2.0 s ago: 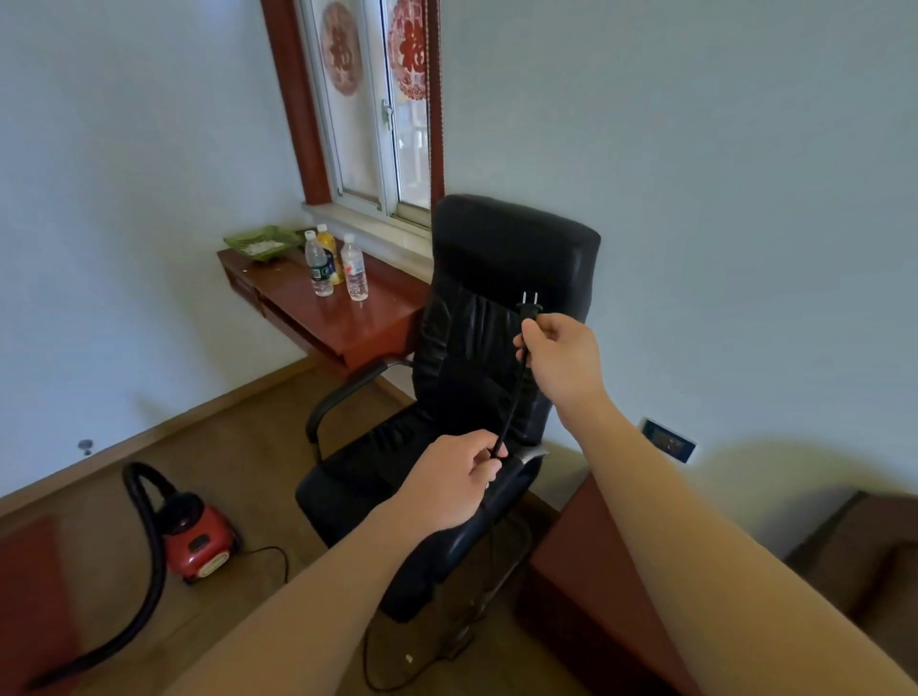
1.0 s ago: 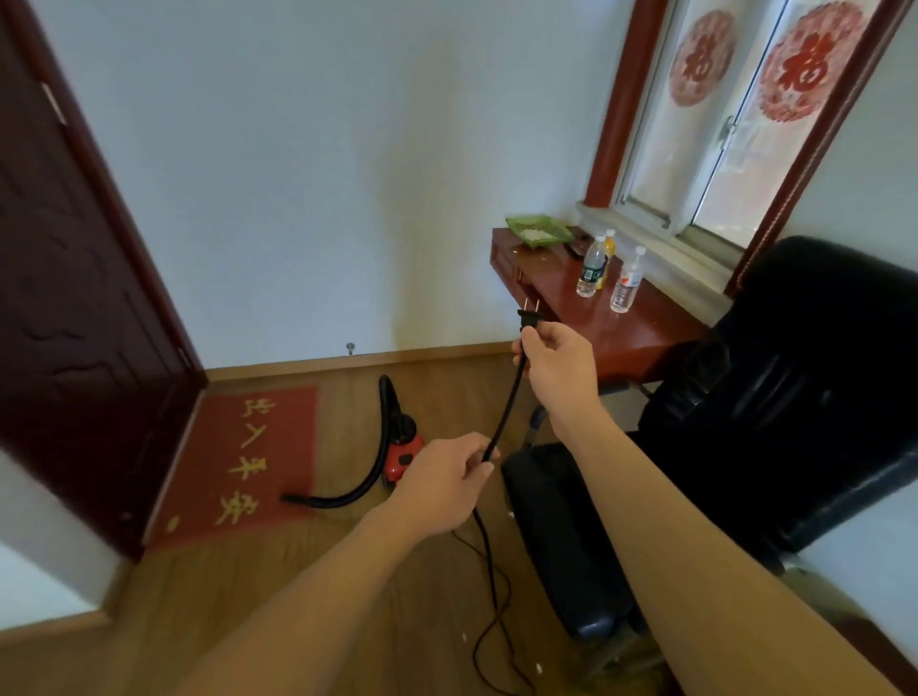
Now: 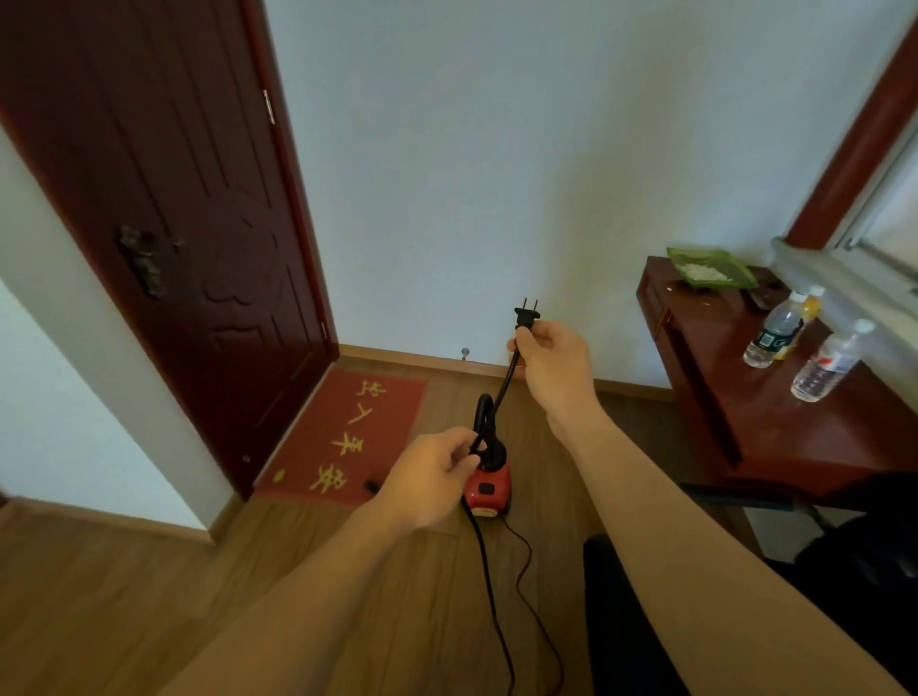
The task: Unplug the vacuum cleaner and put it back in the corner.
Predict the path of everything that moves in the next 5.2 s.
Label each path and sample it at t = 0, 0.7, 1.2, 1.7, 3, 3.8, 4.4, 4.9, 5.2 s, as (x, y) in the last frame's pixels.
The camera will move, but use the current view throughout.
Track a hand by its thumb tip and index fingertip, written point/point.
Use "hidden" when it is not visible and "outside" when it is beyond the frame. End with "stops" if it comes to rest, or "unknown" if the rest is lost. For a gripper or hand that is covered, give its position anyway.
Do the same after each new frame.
black power cord with plug: (526, 316) (457, 261) (477, 245) (508, 236) (517, 248) (512, 307) (497, 372) (494, 403) (493, 418)
left hand: (474, 453)/(484, 447) (408, 360)/(416, 358) (428, 328)/(437, 325) (472, 311)/(478, 308) (493, 304)/(498, 303) (502, 349)/(506, 351) (496, 412)/(495, 415) (496, 438)/(499, 433) (493, 454)/(495, 453)
right hand: (522, 329)/(514, 333) (451, 267)/(445, 267) (471, 251)/(473, 251) (505, 240)/(504, 239) (515, 250)/(514, 253) (510, 311)/(509, 314) (496, 376)/(495, 375) (493, 411)/(491, 409) (492, 423)/(492, 422)

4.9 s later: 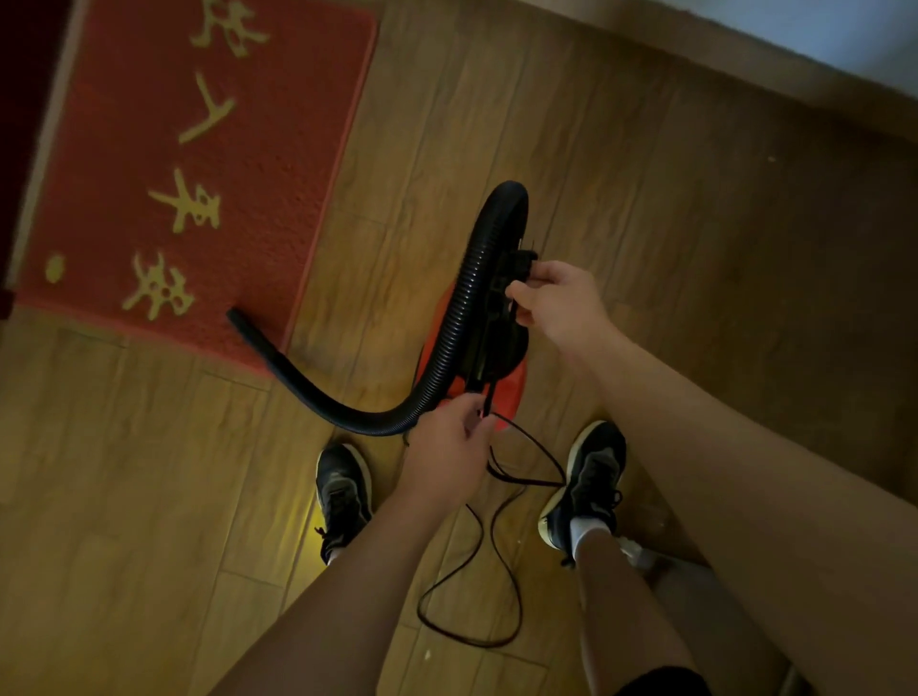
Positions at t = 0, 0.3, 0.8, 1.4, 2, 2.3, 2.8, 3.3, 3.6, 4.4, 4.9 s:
red and black vacuum cleaner: (480, 359) (480, 359) (480, 359) (480, 359) (480, 359) (480, 359) (480, 359) (477, 365) (477, 363) (473, 358) (435, 288)
black power cord with plug: (524, 263) (515, 274) (505, 286) (496, 300) (497, 304) (499, 307) (499, 307) (499, 307) (497, 310) (480, 275) (372, 70)
left hand: (498, 411)/(509, 411) (486, 402)/(493, 392) (475, 404)/(476, 392) (468, 413)/(471, 404) (475, 424)/(473, 402) (464, 412)/(458, 389) (457, 397)/(424, 345) (444, 406)/(443, 374) (445, 397)/(440, 366) (418, 352)/(409, 319) (231, 239)/(189, 145)
right hand: (513, 288)/(511, 275) (508, 295)/(509, 284) (496, 306)/(495, 296) (487, 326)/(492, 298) (485, 328)/(489, 327) (485, 332)/(482, 334) (486, 332)/(477, 337) (485, 333)/(473, 343) (486, 336)/(473, 347) (475, 315)/(460, 330) (388, 171)/(369, 223)

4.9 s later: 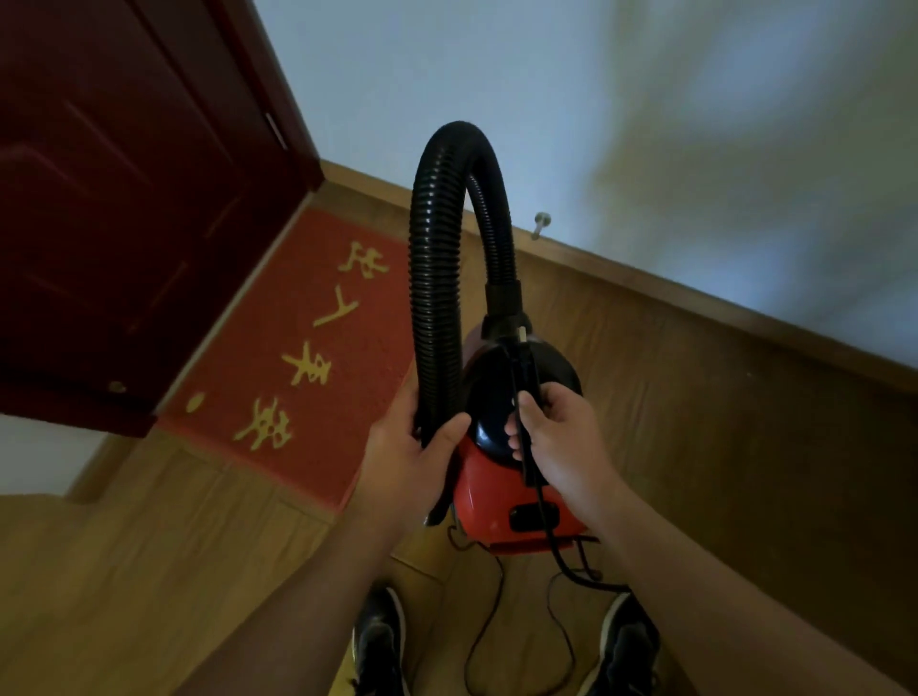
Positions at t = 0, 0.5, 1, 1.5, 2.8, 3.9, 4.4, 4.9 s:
red and black vacuum cleaner: (514, 448) (483, 380) (182, 61) hidden hidden hidden hidden hidden
black power cord with plug: (522, 353) (494, 164) hidden hidden hidden hidden hidden hidden
left hand: (459, 415)/(447, 376) (383, 276)/(363, 208) unknown
right hand: (522, 391)/(511, 412) (505, 243)/(483, 300) unknown

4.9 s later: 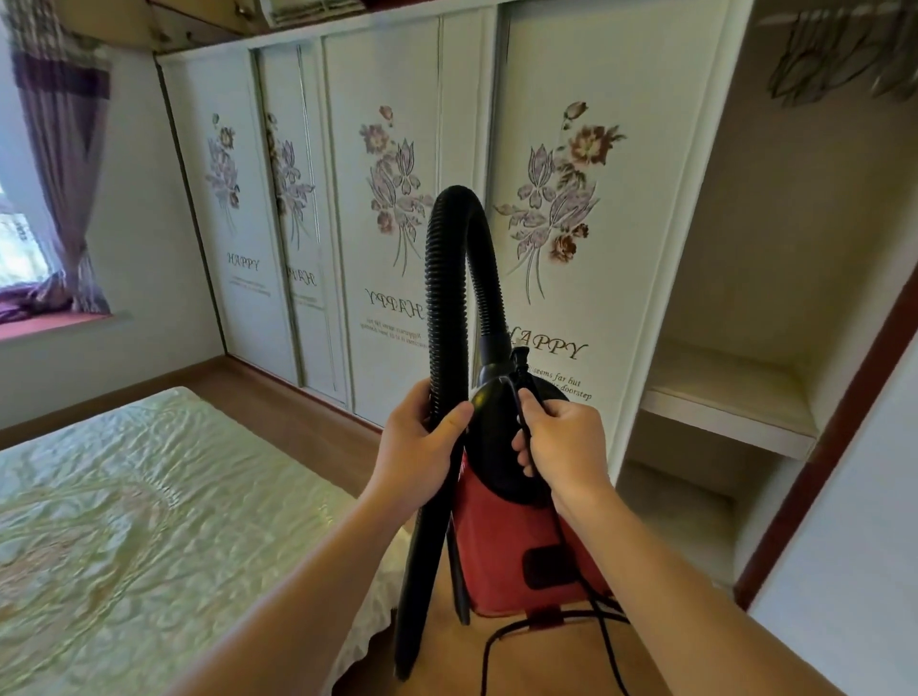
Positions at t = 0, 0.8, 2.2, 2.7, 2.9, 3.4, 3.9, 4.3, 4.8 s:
red and black vacuum cleaner: (516, 495) (439, 354) (399, 280) (356, 276) (342, 268) (305, 257) (259, 249) (249, 246) (237, 234)
black power cord with plug: (519, 356) (445, 282) (387, 239) (339, 241) (324, 236) (286, 226) (246, 219) (239, 218) (226, 210)
left hand: (466, 402)/(465, 393) (413, 305)/(412, 301) (372, 254)/(374, 252) (329, 252)/(332, 249) (316, 246)/(318, 241) (279, 238)/(280, 237) (234, 230)/(235, 228) (228, 227)/(229, 224) (217, 218)/(218, 218)
right hand: (524, 391)/(512, 430) (447, 302)/(439, 322) (391, 250)/(391, 265) (344, 251)/(347, 264) (328, 245)/(331, 257) (291, 235)/(295, 247) (249, 228)/(251, 238) (242, 226)/(243, 235) (229, 217)/(230, 225)

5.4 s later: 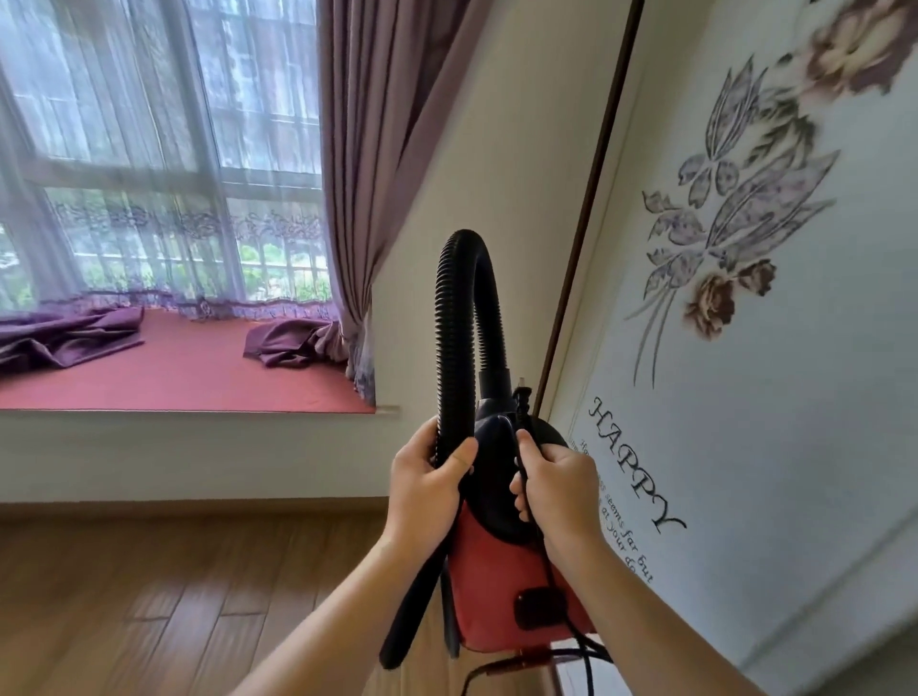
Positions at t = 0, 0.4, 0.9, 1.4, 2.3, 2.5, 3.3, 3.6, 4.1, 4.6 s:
red and black vacuum cleaner: (509, 534) (486, 454) (501, 420) (500, 437) (489, 509) (488, 521) (490, 541) (490, 548) stops
black power cord with plug: (522, 396) (505, 359) (508, 359) (501, 395) (494, 474) (494, 486) (493, 506) (494, 513) stops
left hand: (472, 441)/(473, 446) (464, 383)/(466, 381) (481, 373)/(484, 371) (479, 404)/(482, 402) (477, 486)/(478, 484) (476, 497)/(478, 496) (480, 514)/(480, 515) (480, 521)/(480, 522) (479, 528)/(477, 527) (477, 532)/(477, 530)
right hand: (523, 433)/(511, 475) (503, 384)/(492, 414) (506, 377)/(500, 398) (503, 411)/(498, 426) (495, 489)/(489, 500) (494, 501)/(488, 511) (494, 519)/(488, 527) (494, 526)/(488, 534) (493, 531)/(487, 539) (493, 533)/(488, 541)

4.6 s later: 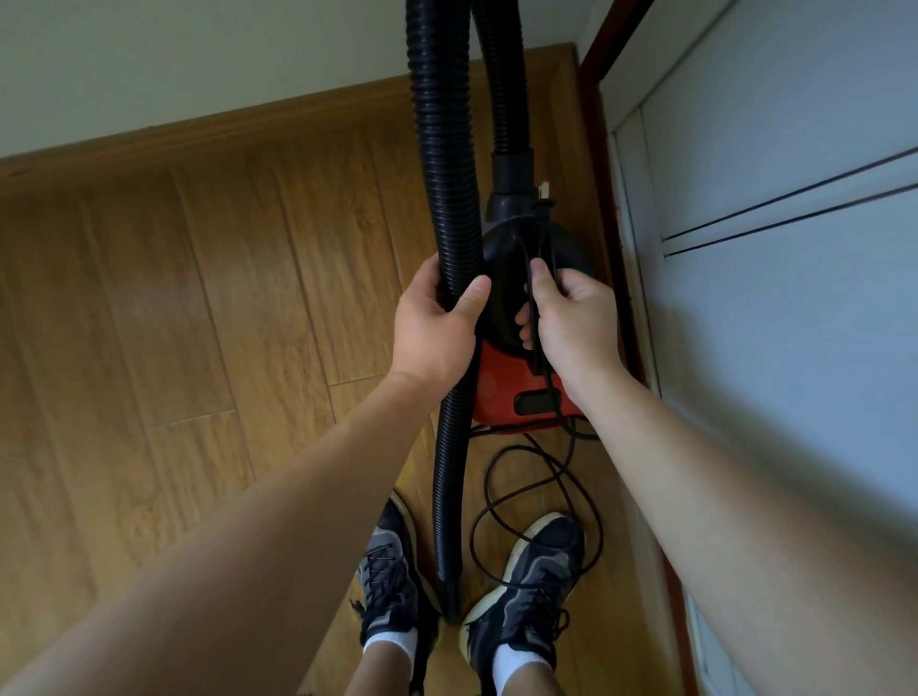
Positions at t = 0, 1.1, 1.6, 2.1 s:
red and black vacuum cleaner: (521, 340) (513, 342) (508, 356) (513, 401)
black power cord with plug: (544, 208) (534, 227) stops
left hand: (479, 276)/(476, 260) (452, 306)/(444, 284) (430, 330)/(421, 308) (415, 431)/(358, 363)
right hand: (538, 261)/(518, 291) (526, 301)/(544, 252) (535, 337)/(549, 264) (551, 389)/(556, 305)

